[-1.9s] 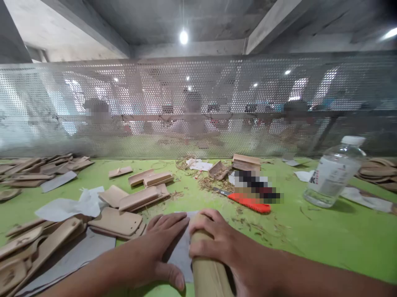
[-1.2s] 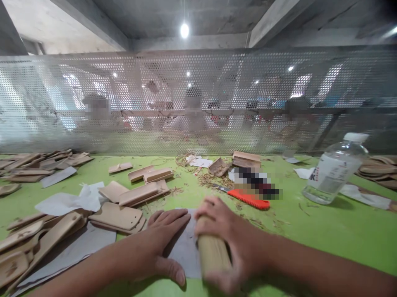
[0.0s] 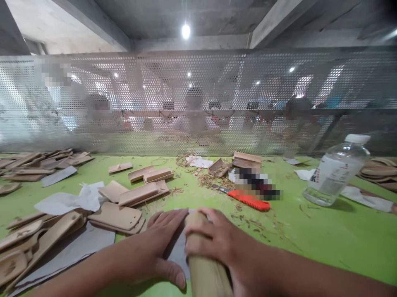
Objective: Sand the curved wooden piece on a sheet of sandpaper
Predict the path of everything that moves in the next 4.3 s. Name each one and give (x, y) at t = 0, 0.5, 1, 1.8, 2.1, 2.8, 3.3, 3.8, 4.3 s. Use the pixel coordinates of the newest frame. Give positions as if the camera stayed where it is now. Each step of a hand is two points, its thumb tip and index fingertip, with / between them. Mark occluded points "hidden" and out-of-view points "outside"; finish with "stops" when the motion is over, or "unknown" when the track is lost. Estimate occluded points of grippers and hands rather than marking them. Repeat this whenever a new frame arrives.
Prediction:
curved bamboo piece: (204, 254) (201, 260) (204, 233) (207, 246) (208, 240) (207, 254) (208, 228) (205, 249) (202, 271)
left hand: (194, 292)/(191, 211) (195, 296)/(188, 207) outside/(188, 205) outside/(188, 208) outside/(187, 208) outside/(187, 208) outside/(187, 207) outside/(189, 208) outside/(189, 209)
right hand: outside/(186, 257) outside/(183, 252) (203, 287)/(187, 236) outside/(188, 243) (208, 294)/(190, 240) outside/(189, 244) (203, 283)/(191, 233) outside/(188, 247) outside/(185, 264)

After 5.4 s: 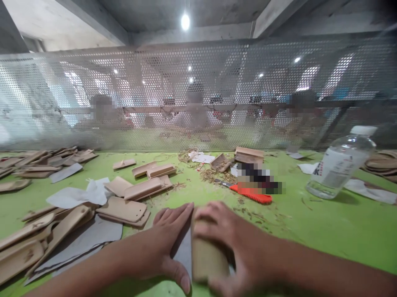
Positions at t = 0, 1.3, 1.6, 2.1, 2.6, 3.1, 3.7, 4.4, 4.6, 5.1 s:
curved bamboo piece: (209, 246) (212, 252) (210, 247) (202, 256) (211, 245) (208, 259) (207, 258) (210, 229) (210, 252) (204, 261)
right hand: (212, 291)/(190, 241) outside/(191, 252) outside/(190, 248) outside/(185, 265) outside/(191, 246) outside/(190, 273) outside/(191, 279) (202, 282)/(193, 242) outside/(190, 258) (201, 289)/(190, 266)

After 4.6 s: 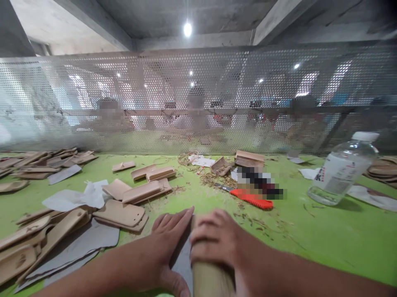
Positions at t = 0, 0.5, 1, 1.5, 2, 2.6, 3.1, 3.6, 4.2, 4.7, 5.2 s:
curved bamboo piece: (210, 260) (204, 270) (212, 249) (213, 245) (205, 267) (205, 266) (212, 251) (212, 256) (214, 258) (208, 275) (213, 214)
left hand: outside/(193, 210) outside/(193, 210) outside/(192, 209) outside/(193, 209) outside/(194, 210) outside/(194, 211) outside/(195, 210) outside/(195, 211) outside/(195, 211) outside/(200, 215) outside/(193, 205)
right hand: outside/(189, 266) outside/(189, 275) (197, 285)/(192, 257) (200, 292)/(193, 259) (198, 283)/(191, 274) (196, 280)/(191, 270) (193, 287)/(191, 263) (196, 293)/(191, 271) outside/(193, 276) outside/(184, 242) (213, 238)/(208, 193)

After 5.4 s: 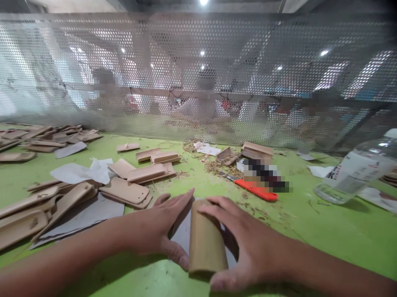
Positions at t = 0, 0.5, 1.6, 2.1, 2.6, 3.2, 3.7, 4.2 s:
curved bamboo piece: (207, 237) (207, 234) (219, 189) (244, 176) (246, 180) (242, 184) (257, 177) (253, 176)
grey sandpaper sheet: (202, 233) (202, 233) (202, 233) (206, 222) (210, 180) (201, 179) (195, 197) (204, 232)
left hand: (195, 271)/(193, 190) (193, 272)/(195, 193) (196, 263)/(199, 198) (190, 197)/(194, 174) (179, 186)/(191, 179) (174, 182)/(190, 180) (180, 186)/(175, 165) (188, 195)/(186, 188)
right hand: (218, 292)/(199, 204) outside/(194, 209) (216, 214)/(220, 165) (238, 194)/(248, 154) (238, 208)/(254, 160) (235, 214)/(249, 165) (268, 180)/(250, 160) (275, 170)/(236, 171)

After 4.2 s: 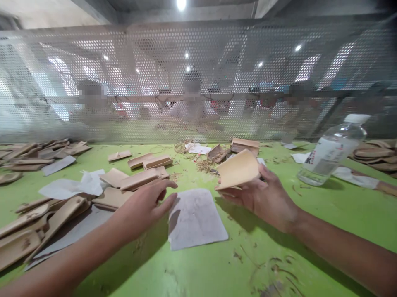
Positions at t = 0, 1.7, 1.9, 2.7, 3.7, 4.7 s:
curved bamboo piece: (238, 170) (210, 222) (207, 226) (208, 238) (208, 214) (212, 217)
left hand: (180, 196)/(179, 190) (192, 263)/(192, 193) (193, 260)/(188, 183) (197, 263)/(193, 189) (198, 262)/(193, 192) (198, 259)/(193, 192)
right hand: (255, 163)/(223, 167) (223, 273)/(195, 213) (220, 271)/(193, 211) (223, 281)/(195, 218) (216, 267)/(196, 216) (219, 255)/(201, 211)

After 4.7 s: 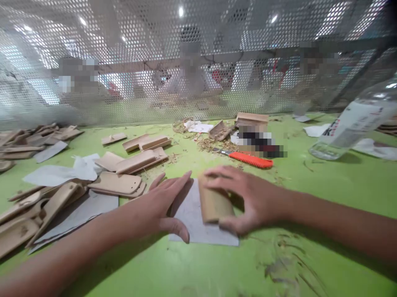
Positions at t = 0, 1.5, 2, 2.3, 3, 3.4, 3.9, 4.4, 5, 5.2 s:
curved bamboo piece: (215, 197) (205, 218) (207, 206) (207, 208) (208, 229) (206, 194) (207, 215) (203, 213) (204, 215) (207, 196)
left hand: (200, 241)/(193, 173) (201, 241)/(191, 174) (200, 247)/(191, 175) (200, 246)/(193, 175) (201, 244)/(192, 176) (203, 246)/(193, 176) (201, 243)/(193, 176) (201, 253)/(195, 177) (198, 251)/(194, 176) (199, 250)/(195, 176)
right hand: (221, 234)/(202, 192) (218, 250)/(195, 204) (218, 249)/(196, 198) (217, 249)/(196, 201) (222, 261)/(196, 206) (212, 238)/(197, 191) (215, 249)/(195, 194) (217, 240)/(198, 190) (220, 240)/(196, 194) (215, 222)/(201, 183)

